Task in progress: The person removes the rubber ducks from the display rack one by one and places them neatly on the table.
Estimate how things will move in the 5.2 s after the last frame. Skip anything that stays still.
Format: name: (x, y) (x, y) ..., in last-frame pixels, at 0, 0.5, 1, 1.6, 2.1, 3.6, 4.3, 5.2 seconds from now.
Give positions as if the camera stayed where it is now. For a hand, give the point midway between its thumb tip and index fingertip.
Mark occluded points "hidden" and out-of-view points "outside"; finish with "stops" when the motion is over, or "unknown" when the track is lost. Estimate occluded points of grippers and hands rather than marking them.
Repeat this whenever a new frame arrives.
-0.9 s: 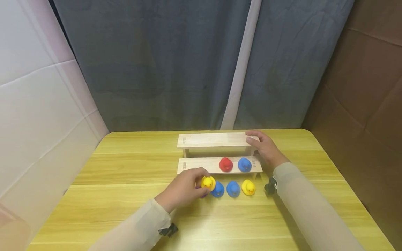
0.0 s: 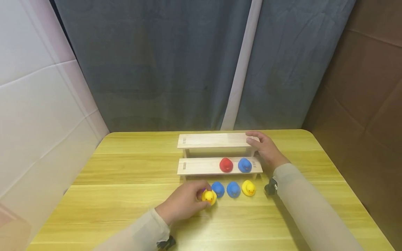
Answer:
left hand: (202, 199) (202, 205) (202, 206) (203, 207) (204, 207) (218, 166) (220, 165) (221, 170)

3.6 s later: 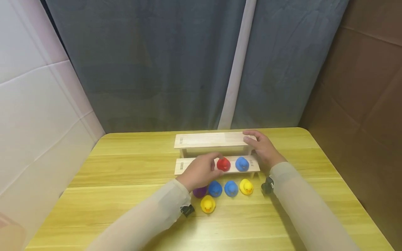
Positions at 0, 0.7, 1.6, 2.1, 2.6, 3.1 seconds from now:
red rubber duck: (224, 165) (223, 164) (225, 167) (225, 178) (224, 187) (224, 197)
left hand: (216, 165) (218, 165) (219, 169) (219, 181) (218, 189) (218, 197)

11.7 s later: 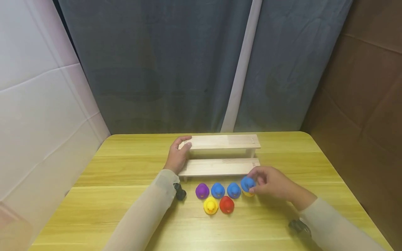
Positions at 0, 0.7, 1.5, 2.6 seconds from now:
blue rubber duck: (248, 184) (246, 201) (245, 205) (243, 205)
right hand: (240, 185) (238, 201) (236, 206) (235, 207)

